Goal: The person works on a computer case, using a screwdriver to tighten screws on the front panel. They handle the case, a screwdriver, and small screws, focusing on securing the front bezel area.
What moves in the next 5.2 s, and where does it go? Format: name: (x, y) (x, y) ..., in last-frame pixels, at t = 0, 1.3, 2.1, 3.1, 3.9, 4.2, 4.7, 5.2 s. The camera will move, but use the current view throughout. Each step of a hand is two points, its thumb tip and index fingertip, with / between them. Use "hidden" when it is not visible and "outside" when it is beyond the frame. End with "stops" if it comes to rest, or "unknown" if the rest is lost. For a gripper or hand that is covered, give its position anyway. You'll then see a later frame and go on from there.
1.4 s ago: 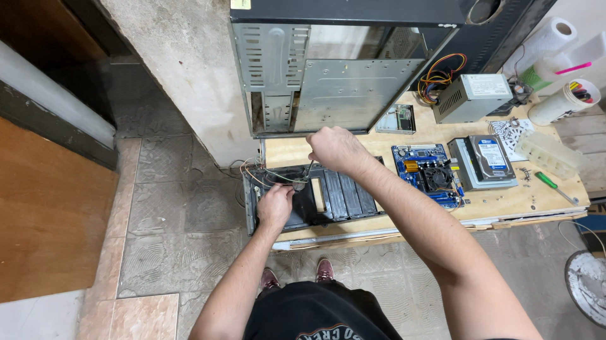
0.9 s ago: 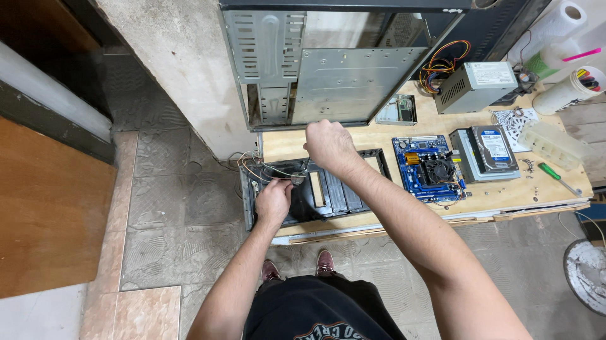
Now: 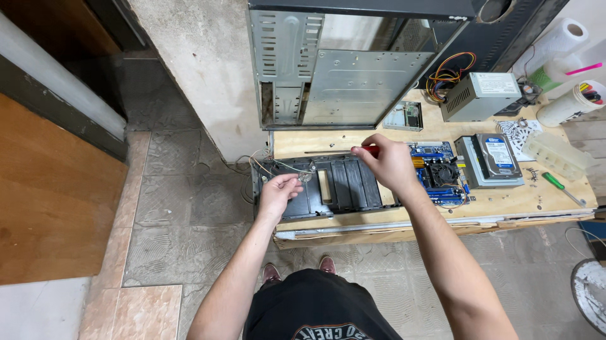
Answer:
red-handled screwdriver: (354, 150) (353, 168) (344, 166) (308, 164) (300, 165) stops
left hand: (294, 180)/(297, 174) (295, 176)/(298, 168) (293, 180)/(294, 168) (298, 185)/(299, 175) (305, 176)/(299, 170) stops
right hand: (356, 149)/(364, 144) (357, 167)/(363, 160) (345, 167)/(345, 157) (311, 164)/(311, 156) (295, 160)/(304, 150) (306, 157)/(303, 150) (296, 166)/(290, 146) (302, 169)/(300, 157)

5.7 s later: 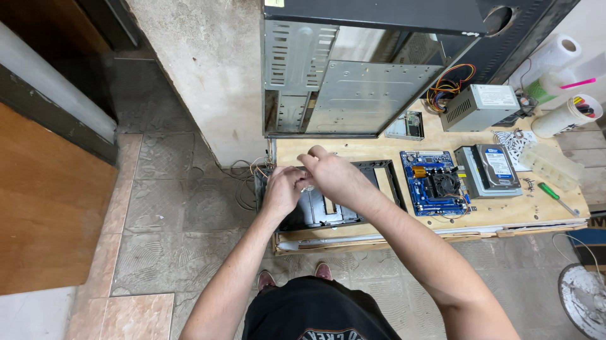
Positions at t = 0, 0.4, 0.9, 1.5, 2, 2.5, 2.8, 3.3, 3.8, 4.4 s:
red-handled screwdriver: (306, 177) (304, 179) (302, 182) (303, 179) (309, 182) (442, 230) (508, 264) (561, 237) (569, 201) (579, 209)
left hand: (308, 183)/(310, 181) (313, 184)/(311, 176) (303, 203)/(297, 184) (301, 210)/(294, 183) (301, 211)/(294, 185) (390, 223)/(390, 218) (463, 261)/(462, 254) (540, 234)/(532, 234) (559, 201)/(549, 201) (547, 218)/(540, 215)
right hand: (306, 177)/(311, 163) (317, 164)/(321, 167) (307, 174)/(311, 171) (309, 176)/(318, 173) (315, 184)/(318, 179) (452, 236)/(453, 223) (513, 269)/(522, 263) (560, 244)/(566, 241) (564, 206)/(571, 205) (582, 213)/(580, 203)

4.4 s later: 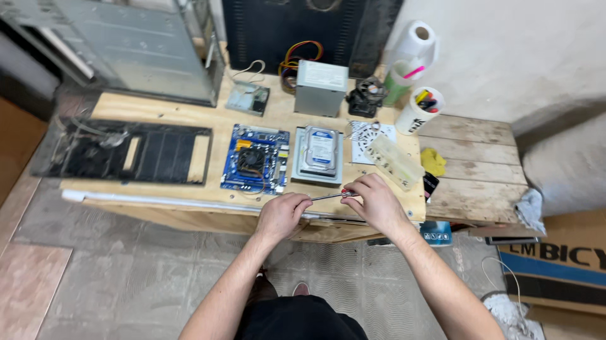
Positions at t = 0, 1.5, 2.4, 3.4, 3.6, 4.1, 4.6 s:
red-handled screwdriver: (337, 195) outside (100, 111) (35, 108) stops
left hand: (309, 202)/(310, 199) (123, 201)/(121, 197) (154, 116)/(155, 111) (72, 113)/(82, 118) (52, 128)/(63, 128) (91, 136)/(96, 132) (94, 134)/(101, 134)
right hand: (346, 201)/(346, 190) (151, 207)/(151, 195) (173, 157)/(179, 152) (98, 149)/(97, 142) (90, 143)/(86, 131) (101, 141)/(100, 128) (102, 142)/(103, 130)

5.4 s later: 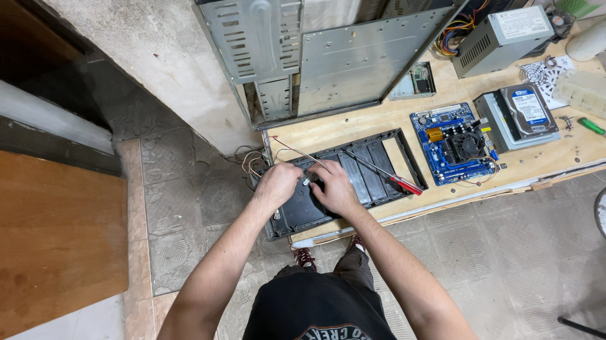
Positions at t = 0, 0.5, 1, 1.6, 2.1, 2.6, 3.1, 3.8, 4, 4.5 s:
black computer front panel: (345, 183) (345, 183) (339, 185) (339, 183) (339, 184) (339, 184) (339, 183) (344, 184) (351, 184) (347, 158)
red-handled screwdriver: (386, 175) (386, 175) (386, 175) (386, 175) (386, 175) (378, 174) (434, 179) (425, 177) stops
left hand: (297, 179)/(299, 179) (297, 180)/(299, 178) (297, 182)/(298, 182) (294, 183)/(296, 184) (312, 212)/(298, 183) (314, 243)/(315, 193) (312, 235)/(308, 196) (312, 231)/(309, 202) (317, 219)/(313, 195) (308, 181)/(304, 167)
right hand: (312, 185)/(308, 171) (312, 185)/(309, 171) (331, 171)/(325, 174) (348, 123)/(342, 126) (343, 143)/(341, 140) (374, 179)/(379, 175) (422, 174)/(430, 173) (421, 171)/(421, 166) (377, 190)/(373, 185) (340, 185)/(343, 179)

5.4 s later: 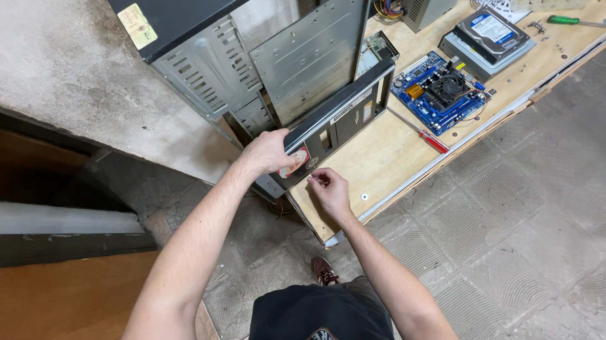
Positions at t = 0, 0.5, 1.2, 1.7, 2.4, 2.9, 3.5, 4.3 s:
black computer front panel: (328, 134) (321, 130) (319, 129) (320, 129) (318, 128) (319, 128) (317, 131) (318, 126)
right hand: (309, 180)/(312, 173) (298, 175)/(301, 168) (302, 173)/(301, 168) (305, 173)/(306, 169) (312, 194)/(312, 185) (304, 175)/(304, 168) (297, 174)/(300, 170) (301, 172)/(306, 169)

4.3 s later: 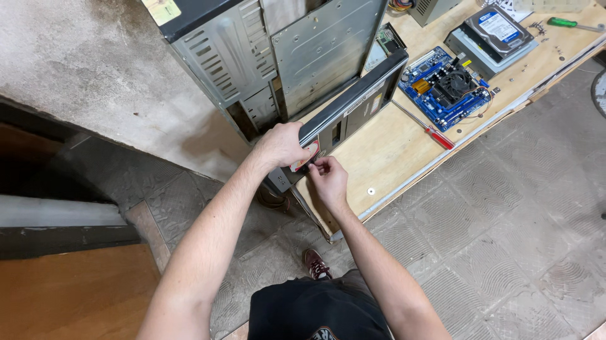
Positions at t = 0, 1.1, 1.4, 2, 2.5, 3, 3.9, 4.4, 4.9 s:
red-handled screwdriver: (424, 127) (424, 127) (421, 125) (395, 185) (359, 203) stops
left hand: (309, 155)/(304, 139) (327, 147)/(316, 153) (322, 146)/(313, 154) (327, 152)/(319, 159) (327, 153)/(312, 159) (324, 151)/(311, 157) (321, 149)/(310, 161) (322, 150)/(310, 159) (327, 154)/(312, 162)
right hand: (310, 167)/(316, 164) (356, 157)/(357, 153) (424, 133)/(429, 128) (408, 199)/(404, 193) (369, 213)/(369, 208) (364, 212)/(365, 207) stops

